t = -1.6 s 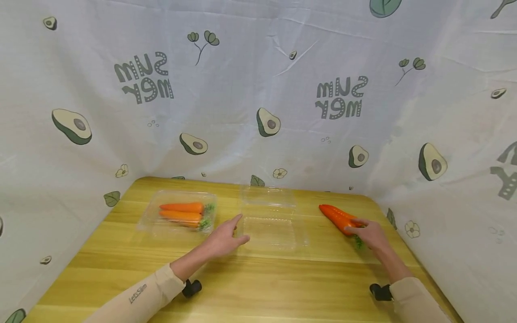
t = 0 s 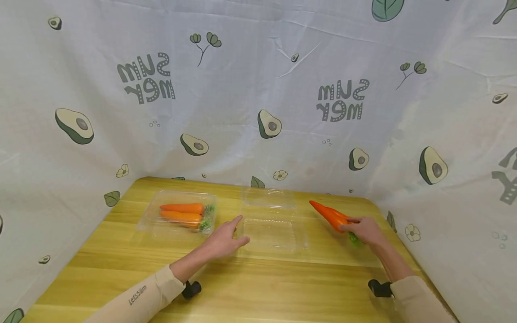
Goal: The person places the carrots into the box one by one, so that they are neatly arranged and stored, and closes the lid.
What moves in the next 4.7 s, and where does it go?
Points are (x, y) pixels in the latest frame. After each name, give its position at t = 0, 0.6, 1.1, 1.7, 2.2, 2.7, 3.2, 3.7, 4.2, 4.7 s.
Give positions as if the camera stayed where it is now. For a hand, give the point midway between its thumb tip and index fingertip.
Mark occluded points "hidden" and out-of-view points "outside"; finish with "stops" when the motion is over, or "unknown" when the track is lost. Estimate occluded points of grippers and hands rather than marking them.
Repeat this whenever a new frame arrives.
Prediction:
orange carrot with green top: (332, 218) (311, 210) (290, 213) (271, 220) (268, 225) stops
right hand: (353, 225) (333, 216) (311, 219) (293, 222) (292, 227) (296, 219) (325, 211) (353, 211) (365, 216) (368, 224)

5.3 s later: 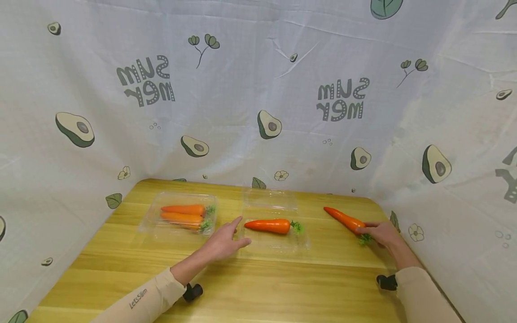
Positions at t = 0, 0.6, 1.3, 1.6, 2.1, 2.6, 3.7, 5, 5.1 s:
orange carrot with green top: (347, 221) (347, 222) (347, 222) (346, 218) (342, 212) (330, 210) (295, 220) (274, 238) (274, 239)
right hand: (372, 228) (372, 230) (372, 227) (371, 225) (368, 219) (357, 215) (321, 222) (300, 240) (301, 241)

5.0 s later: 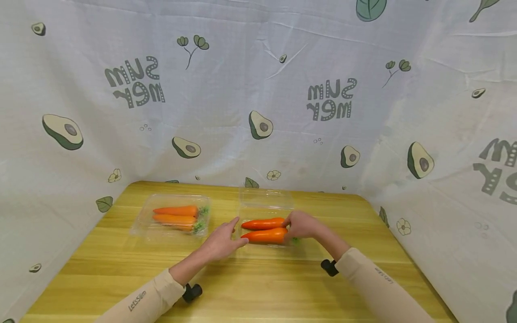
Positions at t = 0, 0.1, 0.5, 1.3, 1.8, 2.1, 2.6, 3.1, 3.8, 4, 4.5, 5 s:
left hand: (253, 230) (253, 230) (253, 229) (255, 203) (252, 205) (253, 200) (253, 185) (250, 203) (248, 225) (248, 233) (252, 244) (251, 243)
right hand: (293, 238) (294, 239) (290, 235) (307, 204) (301, 206) (303, 202) (308, 196) (312, 208) (315, 231) (314, 239) (318, 248) (310, 247)

